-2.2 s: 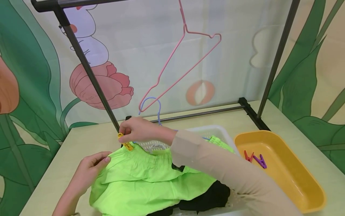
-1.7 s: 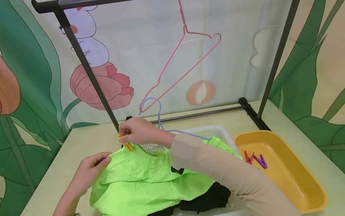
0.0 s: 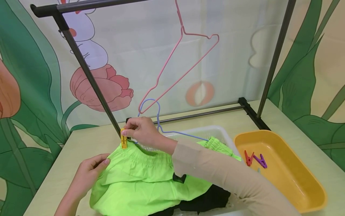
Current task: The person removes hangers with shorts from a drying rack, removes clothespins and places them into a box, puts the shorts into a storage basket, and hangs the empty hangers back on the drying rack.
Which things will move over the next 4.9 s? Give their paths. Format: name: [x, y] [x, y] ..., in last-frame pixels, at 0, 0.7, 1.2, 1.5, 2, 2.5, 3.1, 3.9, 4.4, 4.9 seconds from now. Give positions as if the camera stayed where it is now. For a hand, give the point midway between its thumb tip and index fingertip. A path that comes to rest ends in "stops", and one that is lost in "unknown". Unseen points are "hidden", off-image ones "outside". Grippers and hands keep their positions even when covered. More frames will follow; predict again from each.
yellow clothespin: [124, 139] [123, 138] [127, 127] [127, 127] [130, 130] [137, 137] [148, 141] [165, 144] [177, 140] [189, 133]
blue wire hanger: [160, 130] [161, 130] [172, 133] [172, 133] [175, 133] [176, 134] [159, 113] [160, 129] stops
right hand: [126, 131] [125, 130] [130, 119] [130, 120] [132, 123] [137, 129] [145, 131] [159, 133] [169, 131] [181, 125]

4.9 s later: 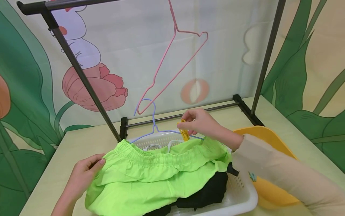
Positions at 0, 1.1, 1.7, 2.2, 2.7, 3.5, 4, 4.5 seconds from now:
yellow clothespin: [184, 131] [220, 122] [236, 129] [244, 134] [252, 144] [259, 150] stops
right hand: [176, 123] [208, 114] [222, 120] [228, 125] [235, 133] [243, 139] [242, 140] [241, 142]

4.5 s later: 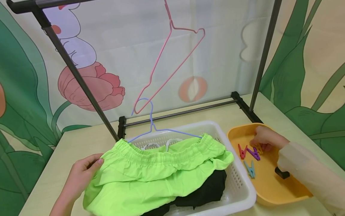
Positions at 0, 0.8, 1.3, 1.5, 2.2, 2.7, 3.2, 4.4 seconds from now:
left hand: [109, 151] [109, 151] [109, 152] [109, 151] [109, 151] [109, 151] [108, 151] [119, 146]
right hand: [239, 139] [235, 129] [224, 126] [219, 126] [207, 130] [199, 131] [199, 137] [200, 136]

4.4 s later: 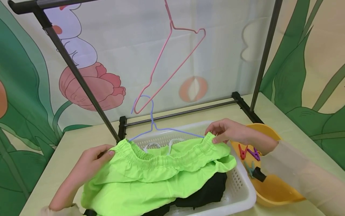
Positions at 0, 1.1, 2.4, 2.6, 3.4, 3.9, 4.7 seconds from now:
blue wire hanger: [154, 126] [148, 127] [142, 126] [142, 127] [133, 123] [138, 125] [148, 128]
left hand: [119, 145] [132, 136] [134, 131] [133, 131] [127, 131] [131, 133] [140, 135]
right hand: [200, 136] [197, 135] [204, 140] [206, 141] [212, 144] [209, 147] [215, 139]

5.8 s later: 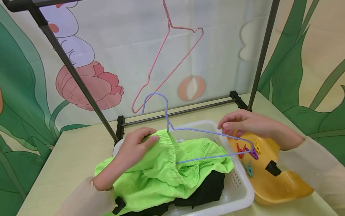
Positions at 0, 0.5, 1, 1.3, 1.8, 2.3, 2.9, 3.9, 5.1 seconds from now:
blue wire hanger: [169, 127] [177, 127] [184, 129] [187, 131] [189, 131] [196, 130] [204, 126] [219, 122] [238, 103]
left hand: [157, 132] [163, 132] [169, 133] [172, 135] [172, 136] [165, 138] [160, 143] [149, 151] [134, 158]
right hand: [212, 126] [208, 130] [212, 135] [215, 137] [217, 139] [222, 137] [228, 132] [240, 126] [257, 109]

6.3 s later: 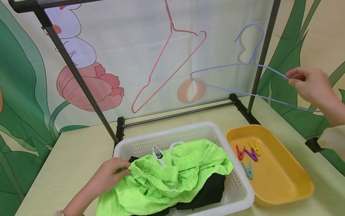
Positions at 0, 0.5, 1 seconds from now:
blue wire hanger: [253, 61] [255, 48] [262, 35]
right hand: [270, 82] [278, 70] [286, 58]

